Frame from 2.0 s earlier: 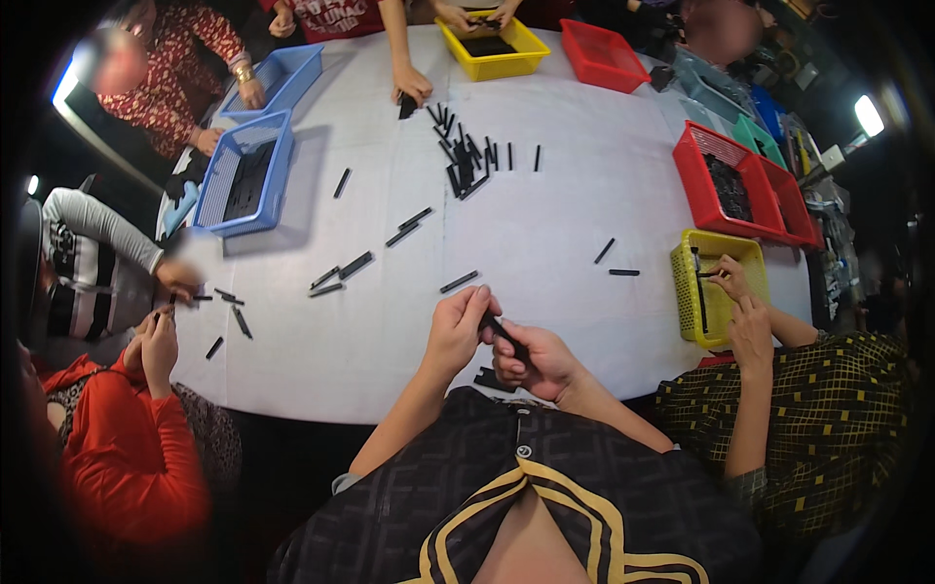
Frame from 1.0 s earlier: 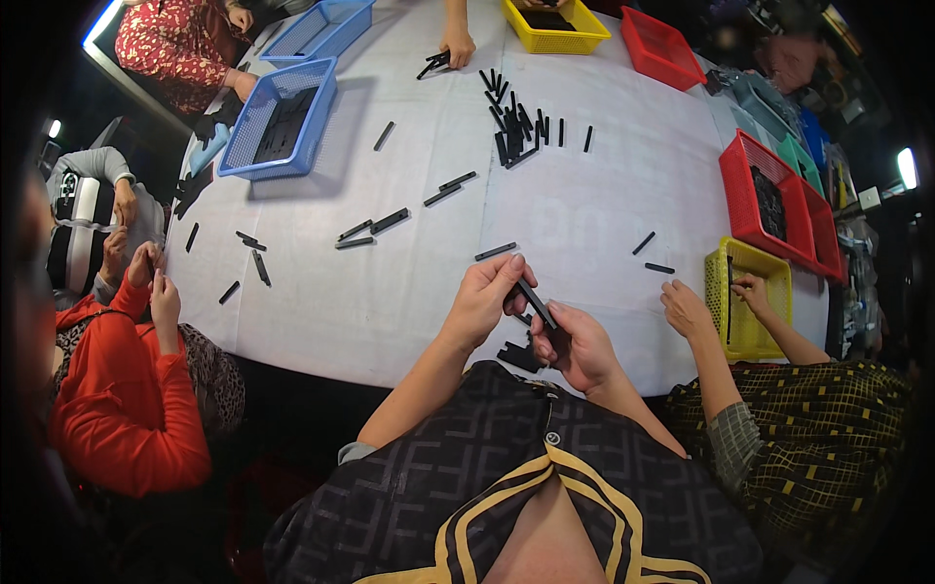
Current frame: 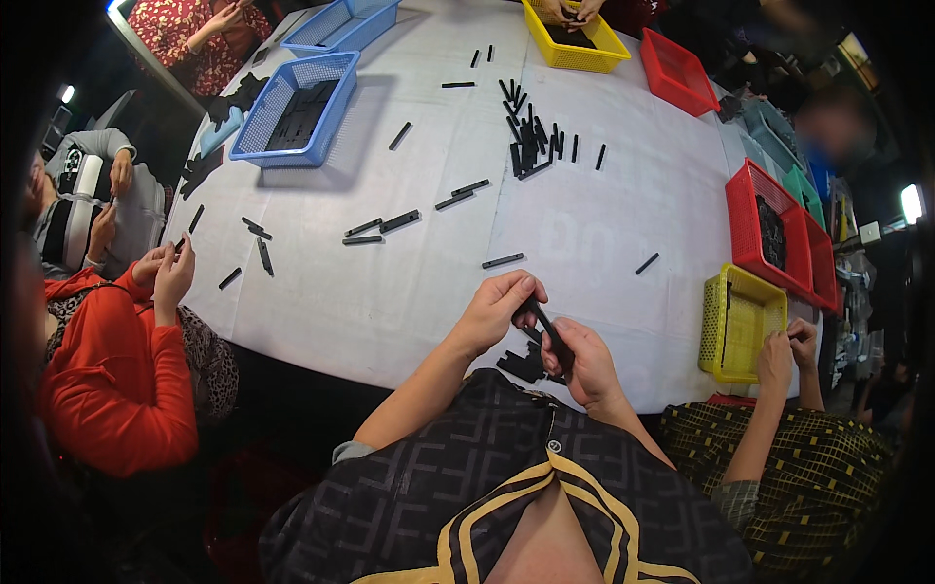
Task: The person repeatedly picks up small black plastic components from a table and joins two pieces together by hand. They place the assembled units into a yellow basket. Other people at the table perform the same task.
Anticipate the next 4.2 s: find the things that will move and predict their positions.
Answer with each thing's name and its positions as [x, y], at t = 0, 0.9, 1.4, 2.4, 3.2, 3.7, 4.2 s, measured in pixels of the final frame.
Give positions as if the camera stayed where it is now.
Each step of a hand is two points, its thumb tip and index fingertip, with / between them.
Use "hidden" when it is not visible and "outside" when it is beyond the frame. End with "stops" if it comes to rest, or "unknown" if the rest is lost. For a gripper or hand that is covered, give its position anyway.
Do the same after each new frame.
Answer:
black plastic stick: [545, 323] [543, 321] [543, 318] [672, 294] [672, 294] [672, 294] hidden
black plastic stick: [503, 261] [503, 261] [503, 261] [504, 264] [531, 324] [509, 347] [493, 368]
left hand: [530, 278]/[542, 301] [528, 280]/[542, 299] [531, 285]/[544, 295] [491, 275]/[484, 266] [516, 315]/[519, 301] [486, 388]/[481, 380] [492, 373]/[474, 365]
right hand: [559, 321]/[550, 343] [562, 320]/[547, 342] [560, 318]/[547, 341] [667, 302]/[660, 302] [550, 336]/[533, 339] [518, 351]/[507, 347] [501, 368]/[493, 376]

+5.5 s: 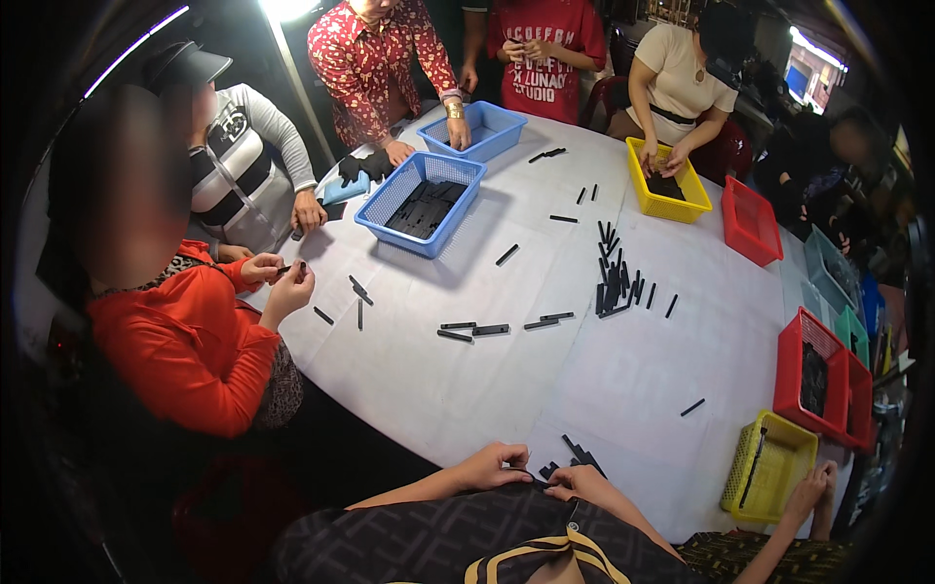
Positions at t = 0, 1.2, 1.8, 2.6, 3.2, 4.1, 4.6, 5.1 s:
black plastic stick: [529, 476] [545, 470] [542, 469] [652, 422] [683, 411] [683, 411] [683, 411] hidden
black plastic stick: [541, 324] [541, 324] [541, 324] [541, 324] [583, 422] [560, 453] [531, 478] [539, 480]
left hand: [531, 477]/[519, 465] [527, 475]/[517, 471] [540, 480]/[540, 472] [531, 376]/[523, 366] [566, 419]/[566, 411] [523, 475]/[516, 467] [521, 480]/[515, 474] [529, 479]/[524, 475]
right hand: [547, 493]/[553, 487] [559, 485]/[563, 481] [552, 486]/[557, 478] [652, 437]/[647, 440] [594, 430]/[578, 439] [573, 466]/[567, 469] [545, 487]/[539, 488] [547, 485]/[540, 490]

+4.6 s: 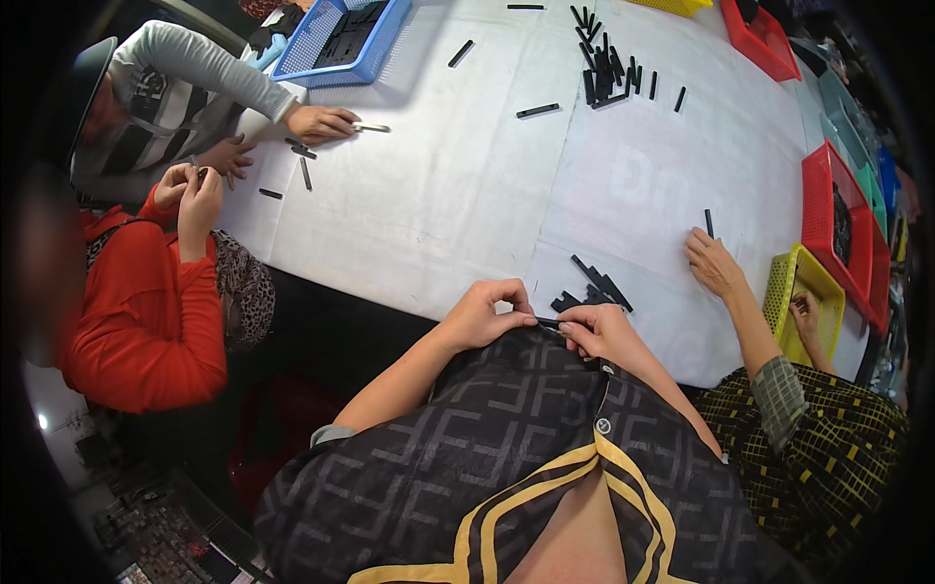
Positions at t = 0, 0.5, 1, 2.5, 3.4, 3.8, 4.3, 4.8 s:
black plastic stick: [546, 323] [557, 322] [563, 326] [549, 319] [558, 316] [568, 308] [573, 294] [570, 318]
left hand: [534, 322]/[526, 316] [544, 320]/[537, 315] [550, 326]/[540, 319] [549, 320]/[539, 309] [544, 317]/[536, 308] [555, 316]/[550, 306] [537, 305]/[527, 298] [549, 313]/[540, 307]
right hand: [564, 328]/[558, 328] [566, 325]/[559, 331] [571, 323]/[563, 333] [563, 324]/[566, 327] [578, 314]/[577, 320] [571, 309]/[571, 314] [597, 301]/[597, 304] [583, 316]/[581, 319]

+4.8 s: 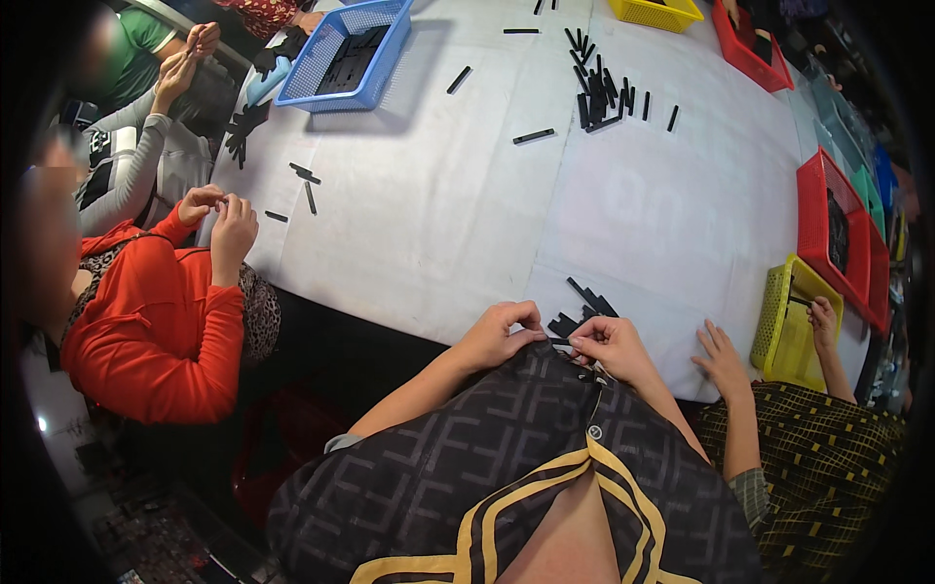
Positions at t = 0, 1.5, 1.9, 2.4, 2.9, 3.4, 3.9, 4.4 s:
black plastic stick: [561, 342] [738, 270] stops
black plastic stick: [533, 136] [560, 263] [549, 284] [555, 299] [554, 308] [558, 304] [554, 297] [557, 290]
left hand: [541, 337]/[533, 331] [544, 263]/[542, 255] [528, 282]/[526, 272] [534, 281]/[531, 282] [533, 277]/[528, 293] [559, 294]/[549, 292] [542, 274]/[529, 280] [555, 272]/[545, 285]
right hand: [575, 340]/[574, 342] [579, 270]/[573, 277] [573, 292]/[562, 291] [580, 308]/[564, 314] [579, 306]/[559, 330] [563, 290]/[560, 310] [573, 295]/[574, 321] [556, 288]/[550, 302]

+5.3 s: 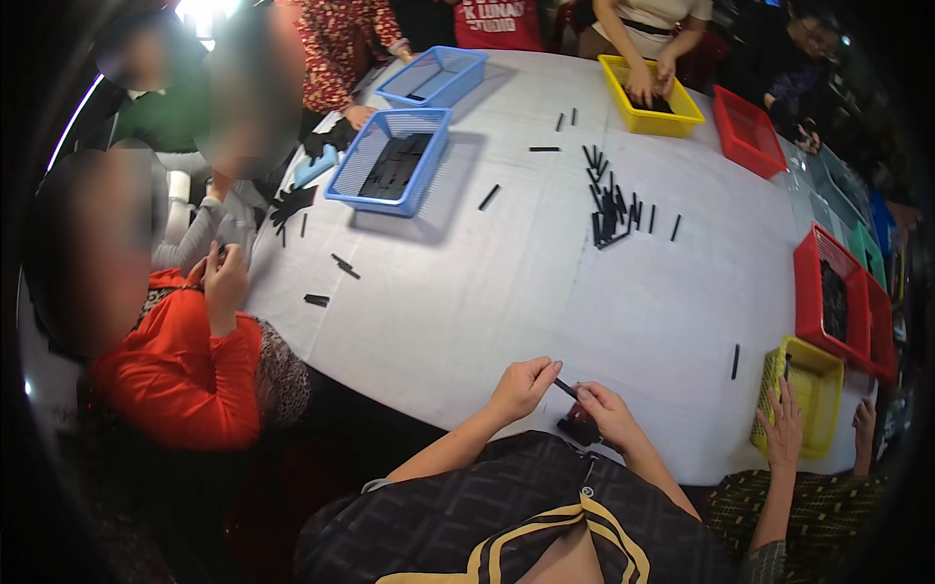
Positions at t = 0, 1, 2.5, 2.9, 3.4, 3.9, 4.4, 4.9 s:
black plastic stick: [567, 388] [718, 362] stops
black plastic stick: [675, 228] [675, 228] [591, 357] [587, 374] [586, 384] [586, 386] [575, 379] [576, 373]
left hand: [557, 363]/[543, 381] [535, 350]/[528, 356] [566, 316]/[579, 330] [564, 340]/[576, 344] [572, 351]/[577, 363] [577, 357]/[583, 360] [568, 353]/[580, 356] [576, 355]/[584, 357]
right hand: [582, 393]/[573, 401] [673, 253]/[684, 257] [602, 359]/[585, 362] [601, 376]/[580, 375] [600, 382]/[579, 383] [599, 386]/[581, 380] [583, 406]/[577, 377] [578, 405]/[580, 375]

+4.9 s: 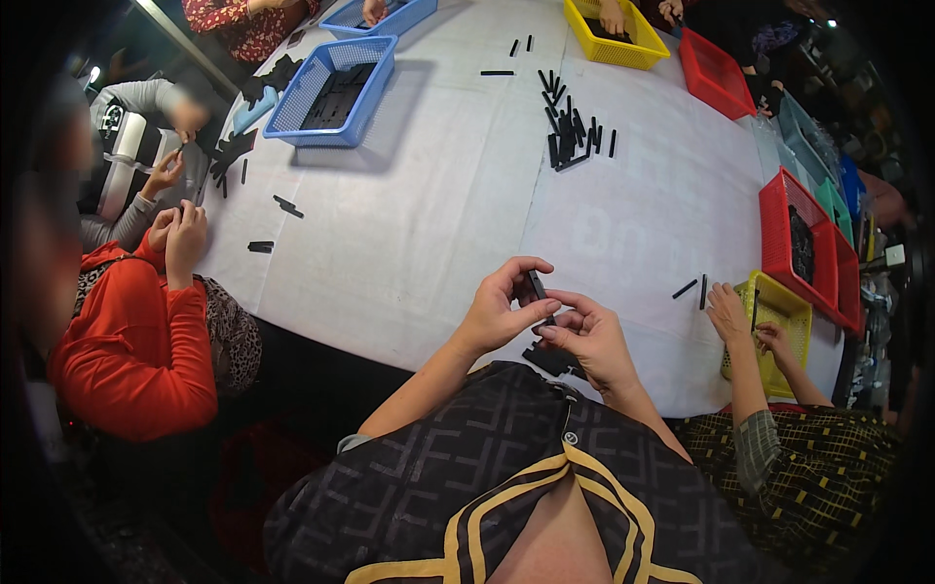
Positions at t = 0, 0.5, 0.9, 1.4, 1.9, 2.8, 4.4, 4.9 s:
black plastic stick: [541, 296] [541, 304] [544, 308] [543, 315] [543, 307] [580, 296] [696, 258] [696, 258]
black plastic stick: [612, 143] [612, 143] [612, 143] [612, 143] [612, 143] [612, 143] [551, 246] [548, 273]
left hand: [539, 276]/[548, 279] [531, 272]/[548, 280] [545, 287]/[553, 285] [537, 281]/[544, 294] [533, 275]/[544, 288] [529, 279]/[532, 286] [573, 260]/[568, 251] [523, 234]/[536, 258]
right hand: [546, 331]/[545, 298] [546, 335]/[545, 303] [552, 337]/[548, 309] [549, 344]/[546, 315] [559, 326]/[548, 309] [592, 305]/[586, 304] [572, 256]/[568, 269] [570, 280]/[569, 298]

